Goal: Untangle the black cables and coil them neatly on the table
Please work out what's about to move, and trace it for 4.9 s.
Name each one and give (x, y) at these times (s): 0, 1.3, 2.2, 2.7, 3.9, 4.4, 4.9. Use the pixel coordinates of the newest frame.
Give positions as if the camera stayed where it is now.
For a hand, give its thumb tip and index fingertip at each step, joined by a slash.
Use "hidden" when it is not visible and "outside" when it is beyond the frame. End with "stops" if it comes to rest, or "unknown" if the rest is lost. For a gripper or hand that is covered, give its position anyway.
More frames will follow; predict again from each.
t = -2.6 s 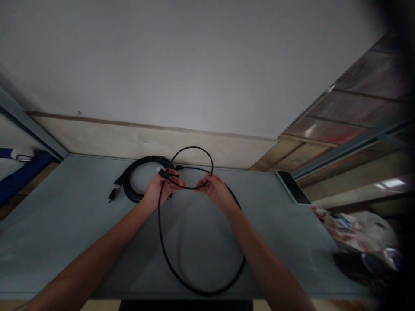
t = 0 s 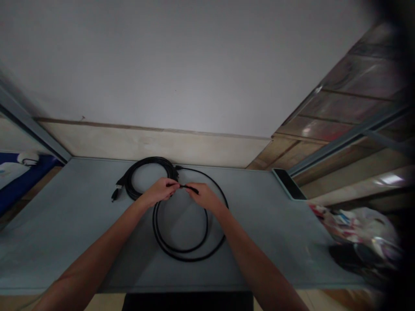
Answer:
single black HDMI cable: (189, 218) (187, 217) (192, 207) (191, 200) (186, 208) (194, 192) (192, 198)
left hand: (182, 186)/(181, 189) (183, 184)/(181, 192) (178, 177)/(180, 184) (178, 176)/(176, 184) (176, 176)/(176, 185) (178, 177)/(178, 183) (177, 176)/(174, 184)
right hand: (187, 190)/(181, 190) (188, 185)/(189, 191) (198, 175)/(196, 176) (208, 169)/(207, 174) (198, 176)/(197, 179) (216, 166)/(215, 170) unknown

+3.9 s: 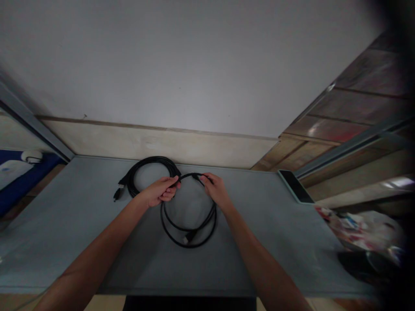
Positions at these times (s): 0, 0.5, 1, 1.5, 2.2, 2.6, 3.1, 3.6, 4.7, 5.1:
single black HDMI cable: (189, 210) (197, 193) (195, 199) (198, 200) (201, 199) (202, 209) (207, 201) (204, 218) (192, 208) (191, 236)
left hand: (179, 177)/(178, 186) (180, 177)/(180, 183) (180, 177)/(176, 185) (184, 181)/(179, 188) (185, 187)/(181, 189) (188, 191)/(188, 191) (184, 194)/(181, 190) (183, 208)/(184, 197) (182, 176)/(182, 182) (190, 192)/(189, 181)
right hand: (201, 177)/(200, 180) (220, 167)/(219, 171) unknown

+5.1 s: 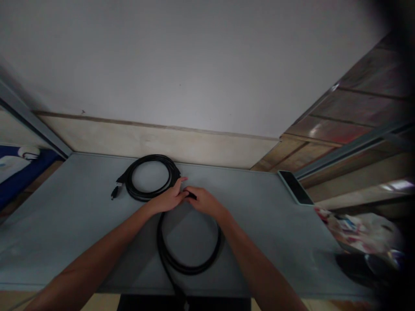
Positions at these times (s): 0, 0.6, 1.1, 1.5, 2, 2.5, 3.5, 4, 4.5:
single black HDMI cable: (189, 235) (198, 193) (192, 204) (199, 190) (158, 166) (151, 171) (150, 176) (167, 190) (189, 204)
bundle of coiled black cables: (151, 178) (151, 178) (151, 178) (151, 178) (151, 178) (151, 178) (150, 178) (167, 192) (189, 206)
left hand: (189, 191)/(188, 180) (184, 179)/(185, 182) (182, 181)/(182, 183) (182, 179)/(185, 178) (140, 157)/(142, 152) (136, 162)/(136, 161) (131, 160)/(133, 164) (152, 169)/(143, 179) (167, 174)/(163, 183)
right hand: (186, 198)/(182, 199) (215, 170)/(214, 168) (203, 178)/(200, 182) (218, 168)/(215, 164) (180, 170)/(179, 158) (173, 172)/(172, 159) (178, 166)/(173, 164) (197, 166)/(196, 173) (211, 164)/(214, 173)

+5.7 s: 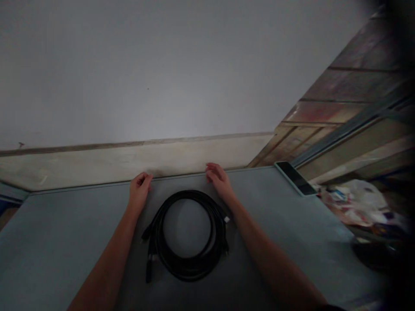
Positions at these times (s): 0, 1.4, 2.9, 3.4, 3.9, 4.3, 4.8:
right hand: (209, 171)/(207, 169) (202, 177)/(198, 175) stops

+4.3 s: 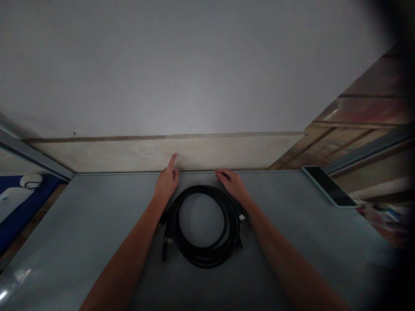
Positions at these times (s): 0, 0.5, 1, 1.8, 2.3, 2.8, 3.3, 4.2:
single black HDMI cable: (204, 224) (204, 224) (204, 224) (204, 224) (204, 219) (204, 194) (218, 198) (254, 189)
bundle of coiled black cables: (204, 225) (204, 225) (204, 225) (204, 225) (204, 221) (204, 196) (218, 200) (254, 192)
left hand: (177, 170)/(173, 155) (174, 170)/(175, 157) (177, 170)/(173, 155) (180, 172)/(181, 174) (181, 172)/(181, 175) (186, 175)/(185, 175) (199, 185)/(199, 178) (201, 188)/(205, 188)
right hand: (219, 174)/(214, 173) (219, 174)/(214, 173) (219, 174)/(214, 173) (208, 195)/(204, 186) (208, 190)/(207, 186) (210, 173)/(212, 170) (230, 180)/(231, 176) (260, 172)/(263, 168)

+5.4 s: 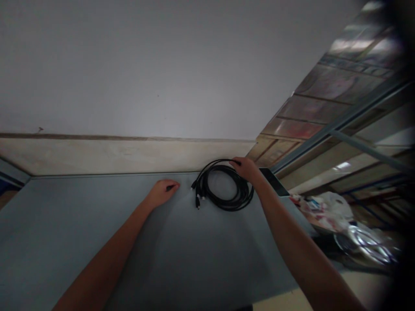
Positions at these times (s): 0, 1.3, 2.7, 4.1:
single black HDMI cable: (226, 183) (224, 180) (180, 207) (195, 231)
left hand: (178, 186)/(182, 186) (179, 185)/(181, 187) (159, 187)/(161, 188) (125, 206)/(126, 205)
right hand: (231, 162)/(229, 163) (231, 162)/(231, 161) (194, 186)/(190, 184) (212, 193)/(206, 192)

